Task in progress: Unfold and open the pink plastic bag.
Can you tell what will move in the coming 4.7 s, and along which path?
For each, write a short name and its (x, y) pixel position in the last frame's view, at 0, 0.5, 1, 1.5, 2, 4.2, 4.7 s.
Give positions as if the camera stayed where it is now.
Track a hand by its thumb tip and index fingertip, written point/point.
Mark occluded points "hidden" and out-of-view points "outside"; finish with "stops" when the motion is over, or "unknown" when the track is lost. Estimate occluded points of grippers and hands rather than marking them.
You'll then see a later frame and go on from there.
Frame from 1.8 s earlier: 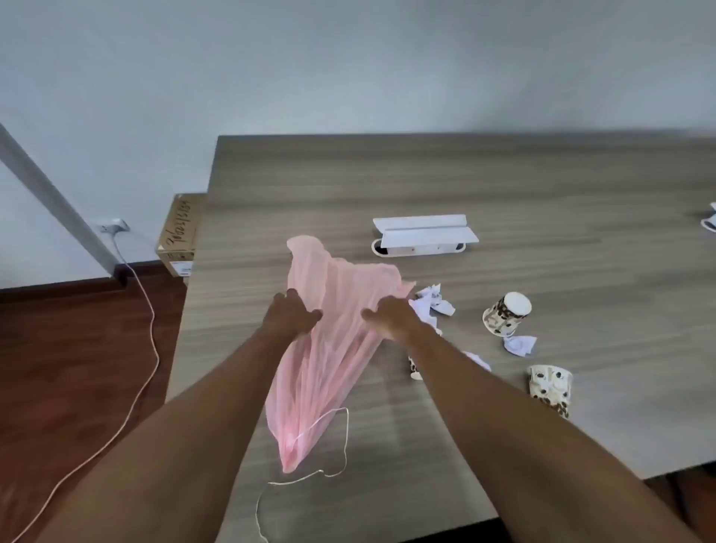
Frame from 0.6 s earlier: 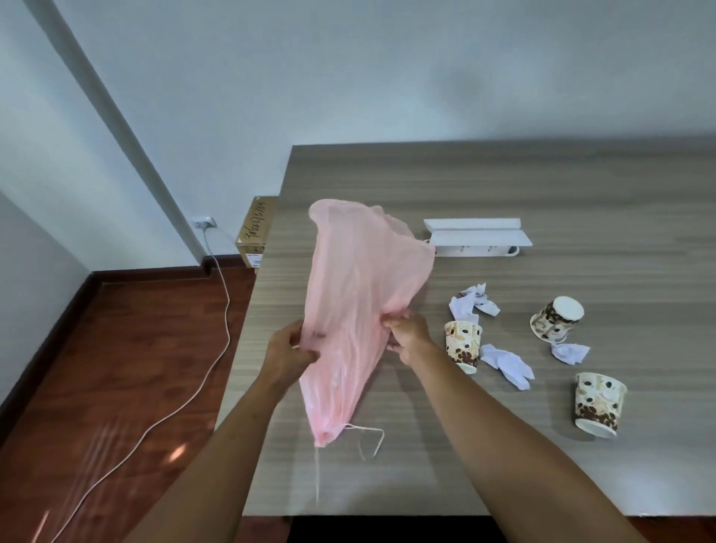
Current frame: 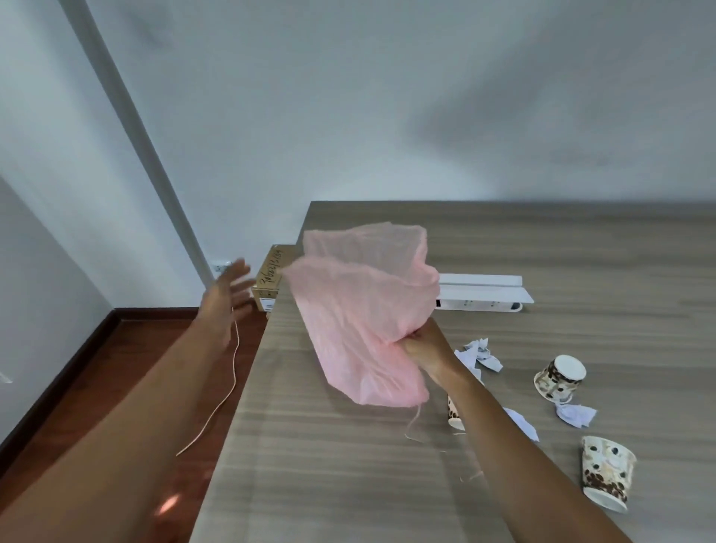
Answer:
pink plastic bag: (364, 313) (316, 327) (317, 324) (323, 301) (319, 322) (332, 342) (345, 366)
left hand: (246, 261)/(256, 268) (306, 273)/(299, 272) (317, 250)/(319, 256) (269, 245)/(265, 252) (262, 261)/(259, 267) (259, 295)/(269, 301) (331, 336)/(332, 315)
right hand: (387, 342)/(394, 336) (386, 318)/(390, 305) (348, 290)/(350, 287) (389, 277)/(392, 283) (397, 283)/(385, 296) (433, 352)/(425, 324) (399, 327)/(404, 313)

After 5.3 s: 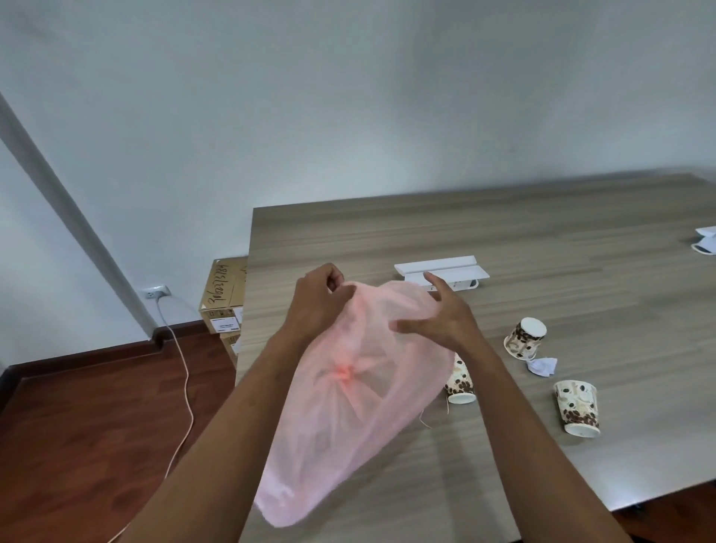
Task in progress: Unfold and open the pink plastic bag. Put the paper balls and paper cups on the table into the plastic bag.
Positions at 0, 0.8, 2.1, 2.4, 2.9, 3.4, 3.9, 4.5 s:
pink plastic bag: (349, 392) (339, 319) (384, 365) (374, 367) (388, 373) (431, 385) (442, 386) (439, 391)
crumpled white paper ball: (494, 385) (494, 385) (494, 385) (494, 385) (494, 385) (507, 378) (531, 356) (445, 372)
left hand: (348, 287)/(340, 290) (215, 284)/(218, 291) (321, 317)/(319, 313) (285, 308)/(280, 309) (320, 317)/(314, 330) (369, 350)/(363, 355) (385, 360)/(382, 362) (374, 371)/(371, 374)
right hand: (391, 325)/(423, 274) (470, 325)/(453, 316) (382, 397)/(388, 384) (399, 395)/(429, 404) (435, 353)/(433, 351) (490, 395)/(487, 376) (490, 370)/(488, 359) (487, 354)/(488, 357)

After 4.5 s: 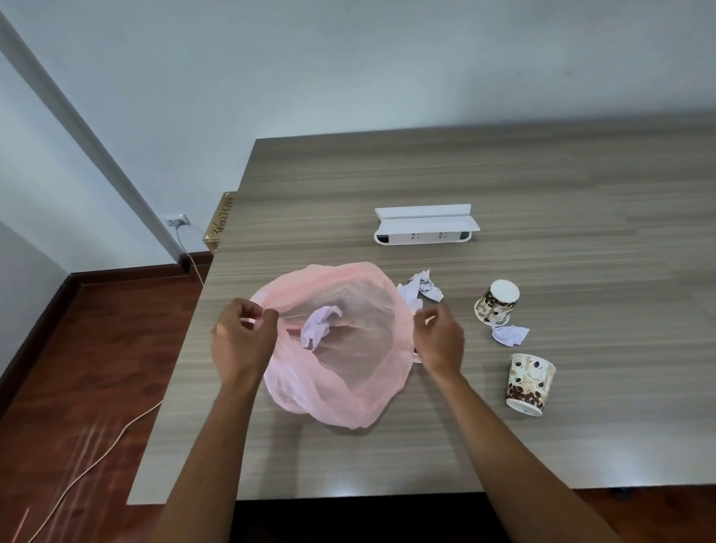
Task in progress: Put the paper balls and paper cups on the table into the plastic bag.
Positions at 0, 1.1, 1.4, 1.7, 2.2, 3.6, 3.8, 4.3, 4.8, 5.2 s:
pink plastic bag: (338, 344) (316, 351) (332, 354) (338, 353) (341, 337) (341, 352) (348, 343) (349, 341) (354, 345) (392, 370)
patterned paper cup: hidden (405, 331) (333, 343) hidden hidden hidden hidden hidden hidden hidden
crumpled white paper ball: (409, 294) (409, 294) (409, 294) (409, 294) (406, 289) (329, 307) stops
crumpled white paper ball: (428, 287) (428, 287) (428, 287) (428, 287) (428, 287) (428, 287) (420, 281) (427, 290) (426, 298) (382, 340)
left hand: (266, 315)/(262, 318) (250, 314)/(245, 317) (281, 317)/(273, 318) (275, 313)/(270, 314) (276, 292)/(272, 295) (291, 297)/(288, 299) (295, 292)/(291, 293) (312, 290)/(309, 290) (323, 291)/(320, 293) (362, 293)/(359, 293)
right hand: (421, 313)/(423, 316) (409, 330)/(416, 334) (335, 337)/(349, 341) (335, 330)/(330, 346) (407, 295)/(405, 284) (370, 303)/(366, 300) (414, 292)/(417, 285) (420, 311)/(421, 301) (409, 322)/(423, 320) (375, 348)/(372, 351)

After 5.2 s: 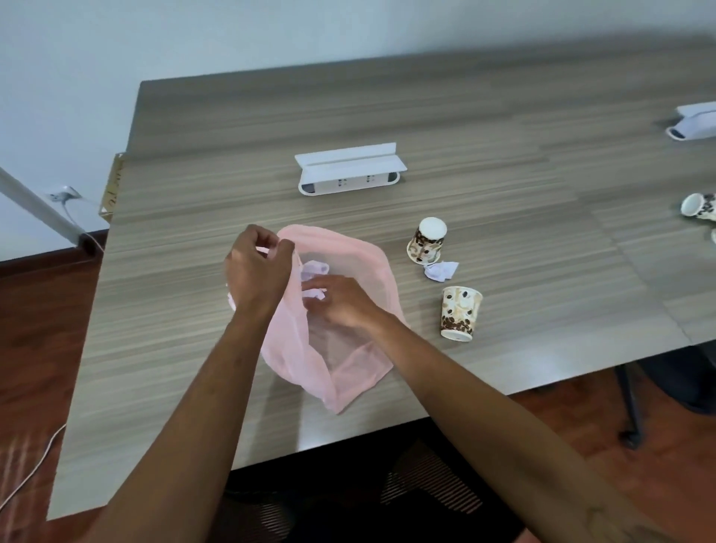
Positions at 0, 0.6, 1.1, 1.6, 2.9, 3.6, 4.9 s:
pink plastic bag: (324, 322) (340, 295) (342, 292) (325, 323) (329, 308) (341, 303) (335, 310)
crumpled white paper ball: (314, 293) (324, 265) (324, 265) (324, 265) (324, 265) (324, 265) hidden
patterned paper cup: (426, 241) (424, 238) (415, 220) (334, 296) (307, 294) (343, 325) (343, 325)
crumpled white paper ball: (441, 271) (441, 271) (441, 271) (441, 271) (441, 271) (455, 266) (321, 267)
left hand: (281, 245)/(278, 247) (298, 209)/(296, 210) (289, 213)/(286, 212) (299, 242)/(294, 241) (282, 241)/(280, 238) (304, 235)/(302, 234) (287, 236)/(286, 236)
right hand: (306, 303)/(304, 307) (422, 236)/(437, 208) (418, 215)/(438, 202) (341, 284)/(354, 279) (313, 317)/(320, 280) (418, 274)/(428, 250) (329, 303)/(313, 296)

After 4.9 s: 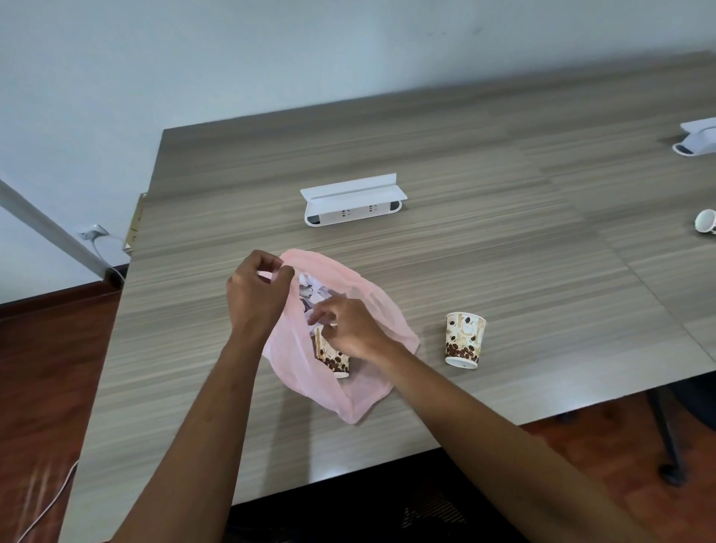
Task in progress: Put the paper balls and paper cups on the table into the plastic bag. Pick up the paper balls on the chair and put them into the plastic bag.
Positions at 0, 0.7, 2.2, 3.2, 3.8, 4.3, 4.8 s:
pink plastic bag: (333, 339) (352, 339) (345, 340) (324, 341) stops
crumpled white paper ball: (318, 298) (349, 292) hidden hidden hidden hidden hidden
patterned paper cup: (464, 339) (460, 332) (341, 315) (333, 329) stops
black office chair: (375, 504) (375, 504) (375, 504) (375, 504) outside outside outside
left hand: (284, 270)/(283, 269) (321, 271)/(320, 272) (331, 289)/(298, 267) outside/(231, 474) outside outside outside
right hand: (329, 332)/(312, 326) (443, 353)/(457, 313) (345, 340)/(345, 329) (361, 518)/(379, 539) outside outside outside

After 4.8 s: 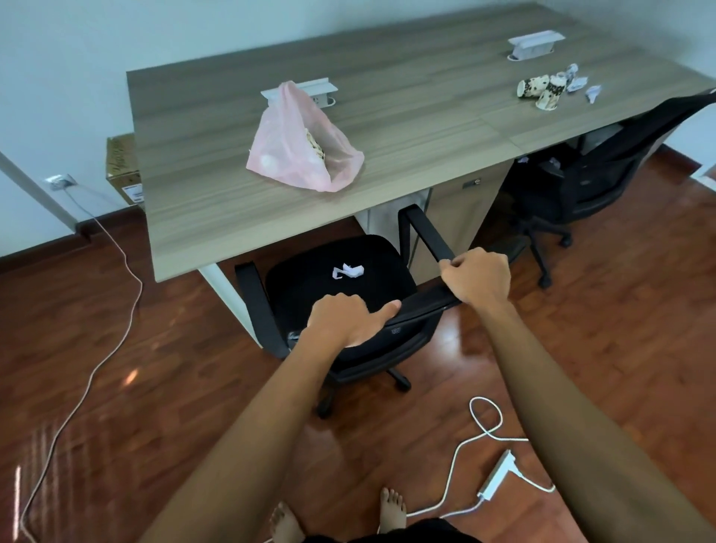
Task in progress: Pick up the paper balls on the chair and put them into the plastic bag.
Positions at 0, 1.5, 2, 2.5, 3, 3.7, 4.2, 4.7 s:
pink plastic bag: (300, 143) (295, 136) (294, 155) (294, 153) (293, 155) (294, 156) (288, 152) (282, 148)
black office chair: (352, 308) (382, 336) stops
crumpled white paper ball: (349, 271) (349, 271) (349, 271) (347, 260) (350, 276) (337, 284) (355, 224) hidden
left hand: (397, 306)/(351, 333) (278, 136)/(267, 133) (260, 127)/(255, 120) (272, 134)/(270, 128) (272, 139)/(270, 132) (272, 139)/(271, 134) (257, 128)/(256, 124) (255, 118)/(253, 113)
right hand: (448, 259)/(453, 283) (302, 168)/(309, 169) (261, 168)/(268, 165) (339, 258)/(358, 261) (337, 277)/(345, 282) (333, 277)/(347, 287) (355, 224)/(361, 229) (285, 144)/(285, 139)

